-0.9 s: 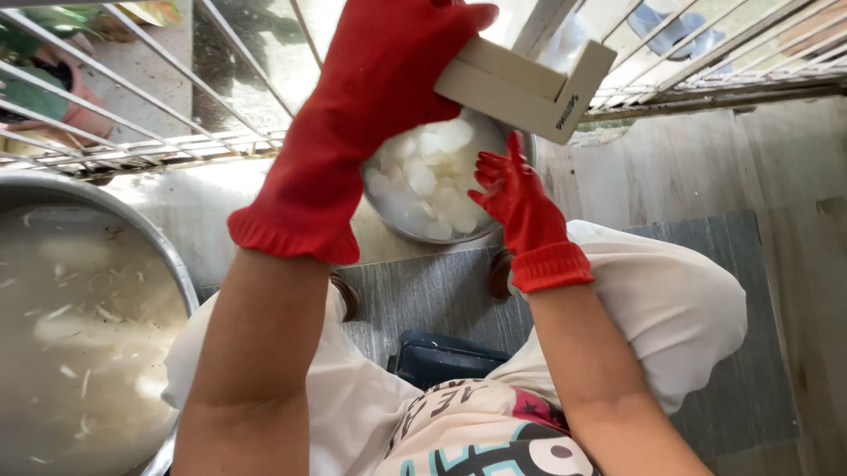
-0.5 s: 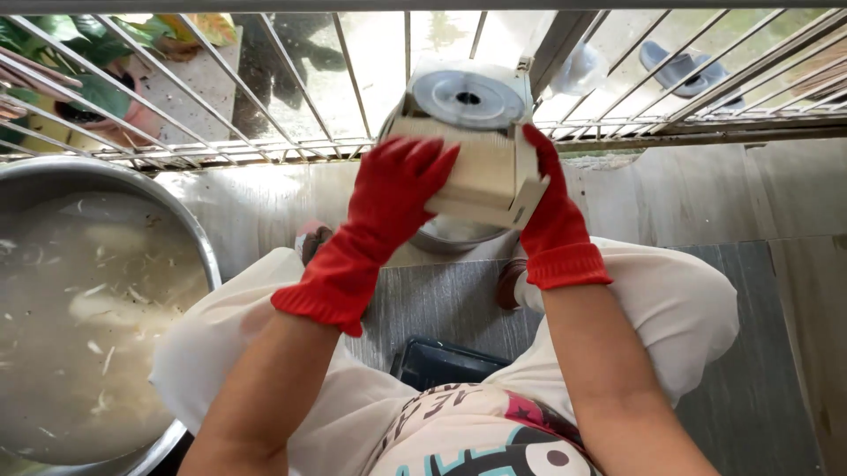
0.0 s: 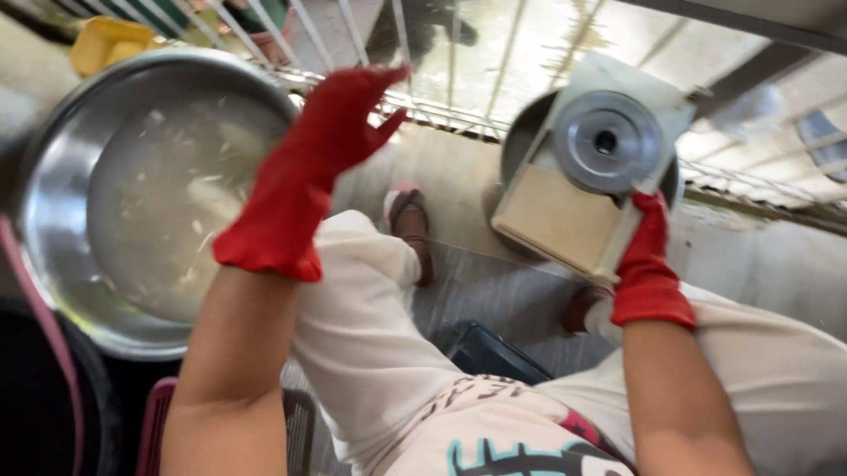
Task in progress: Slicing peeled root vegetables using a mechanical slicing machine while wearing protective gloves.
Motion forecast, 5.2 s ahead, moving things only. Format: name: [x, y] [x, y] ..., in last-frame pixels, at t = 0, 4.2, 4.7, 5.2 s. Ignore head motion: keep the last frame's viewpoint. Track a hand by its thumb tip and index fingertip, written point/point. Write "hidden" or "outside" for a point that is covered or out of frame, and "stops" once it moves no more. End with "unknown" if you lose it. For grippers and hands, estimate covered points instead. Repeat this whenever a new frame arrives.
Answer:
long peeled white root vegetable: hidden [200, 231] [262, 208] [172, 236]
left hand: [401, 113]/[408, 66] [235, 227]/[215, 223] [265, 220]/[261, 202] [147, 229]/[148, 238]

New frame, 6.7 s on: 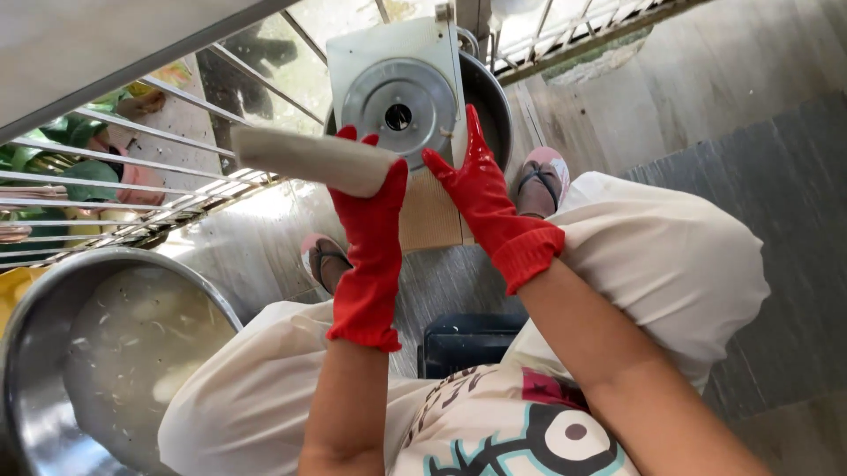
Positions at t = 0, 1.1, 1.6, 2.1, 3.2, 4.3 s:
long peeled white root vegetable: [318, 160] [315, 216] [309, 210] [309, 193] [307, 143] [313, 181]
left hand: [422, 183]/[357, 147] [417, 203]/[341, 163] [409, 196]/[332, 158] [409, 183]/[330, 146] [407, 152]/[331, 118] [411, 178]/[336, 140]
right hand: [420, 150]/[469, 109] [416, 159]/[463, 135] stops

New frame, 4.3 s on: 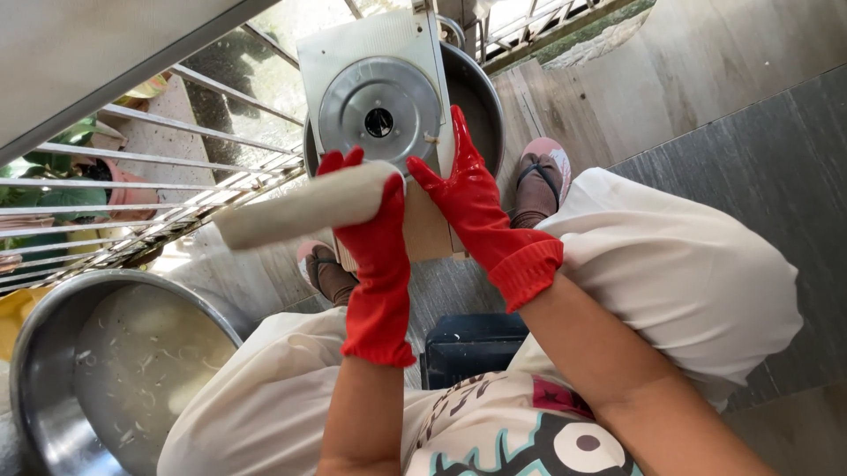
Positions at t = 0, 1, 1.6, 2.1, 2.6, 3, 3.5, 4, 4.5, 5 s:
long peeled white root vegetable: [310, 206] [253, 258] [320, 250] [289, 144] [293, 147] [307, 190] [312, 194] [311, 201] [316, 210] [318, 217]
left hand: [409, 178]/[323, 159] [355, 218]/[275, 216] [405, 217]/[324, 198] [401, 134]/[315, 123] [402, 140]/[315, 124] [407, 164]/[324, 148] [409, 164]/[331, 148] [411, 172]/[326, 154] [410, 180]/[330, 163] [413, 188]/[332, 170]
right hand: [408, 160]/[451, 119] [390, 206]/[413, 130] [416, 163]/[450, 111] [422, 155]/[446, 119] stops

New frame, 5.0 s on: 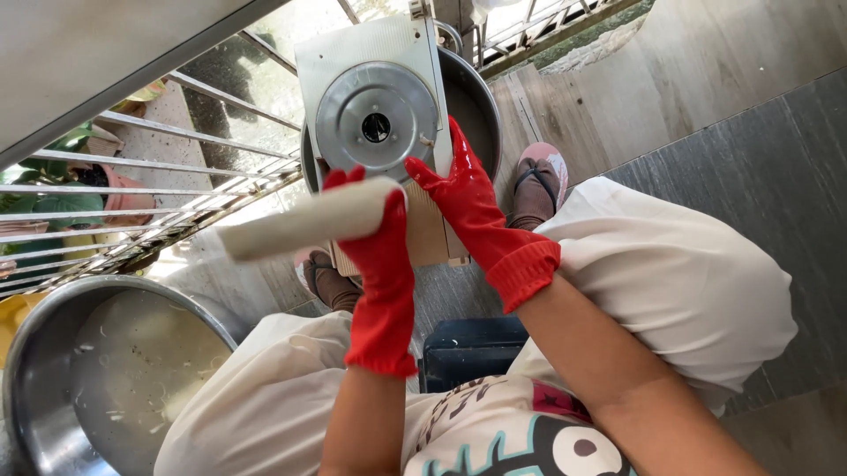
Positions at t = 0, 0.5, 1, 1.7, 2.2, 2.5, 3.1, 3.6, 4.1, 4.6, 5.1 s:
long peeled white root vegetable: [312, 219] [313, 230] [314, 236] [298, 144] [323, 187] [341, 253] [340, 249] [335, 247] [334, 235] stops
left hand: [408, 190]/[327, 171] [408, 200]/[326, 181] [408, 202]/[328, 183] [391, 148]/[311, 112] [399, 166]/[324, 137] [419, 211]/[341, 183] [418, 207]/[340, 184] [415, 204]/[333, 184] [413, 203]/[330, 181] [411, 201]/[331, 181] [407, 192]/[325, 177]

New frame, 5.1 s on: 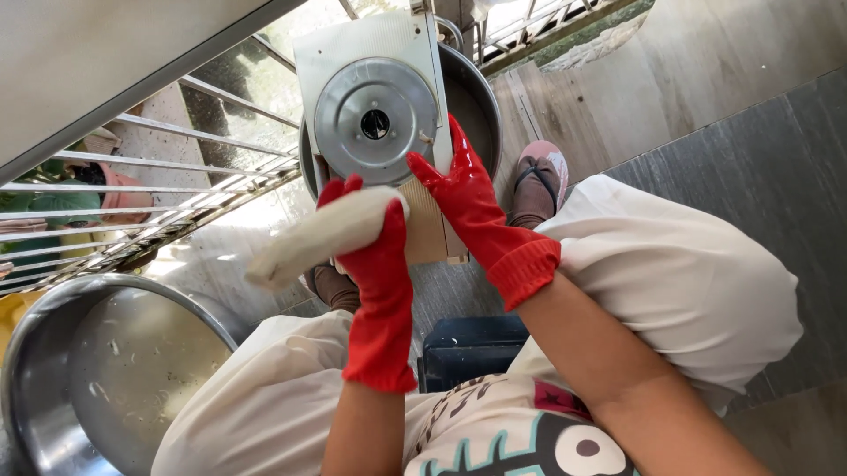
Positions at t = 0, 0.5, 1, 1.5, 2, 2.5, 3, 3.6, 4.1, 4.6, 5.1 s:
long peeled white root vegetable: [328, 234] [308, 167] [330, 227] [320, 211] [313, 182] [305, 166] [300, 149] [311, 176] [293, 128] [318, 159] [349, 191]
left hand: [406, 192]/[325, 177] [394, 154]/[314, 145] [408, 196]/[324, 179] [402, 182]/[319, 162] [400, 163]/[321, 145] [390, 158]/[313, 149] [393, 135]/[310, 124] [402, 160]/[320, 142] [390, 122]/[306, 115] [385, 167]/[311, 127] [405, 196]/[334, 143]
right hand: [413, 154]/[445, 119] [405, 153]/[448, 114] [409, 156]/[447, 116] [410, 154]/[447, 114] [410, 158]/[448, 117] [413, 155]/[446, 116] [413, 155]/[441, 121] [413, 155]/[443, 123] [409, 155]/[449, 114] [397, 164]/[451, 112] [404, 156]/[448, 114]

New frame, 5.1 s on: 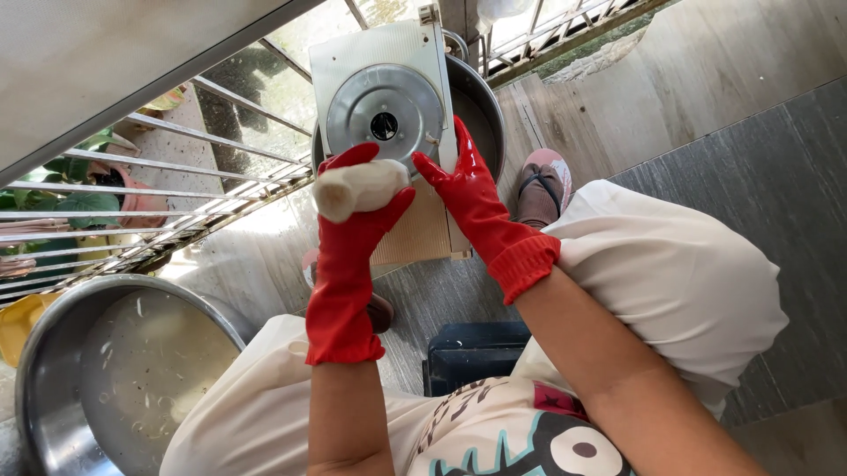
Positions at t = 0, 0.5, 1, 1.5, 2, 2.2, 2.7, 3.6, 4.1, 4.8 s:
long peeled white root vegetable: [360, 188] [368, 230] [360, 147] [347, 135] [354, 157] [359, 174] [353, 148] [353, 176] [354, 196] [340, 153]
left hand: [413, 194]/[346, 143] [417, 220]/[371, 200] [415, 146]/[367, 107] [412, 152]/[359, 125] [423, 161]/[362, 134] [418, 193]/[368, 170] [412, 133]/[342, 112] [418, 168]/[354, 144] [421, 175]/[345, 153] [413, 147]/[342, 133]

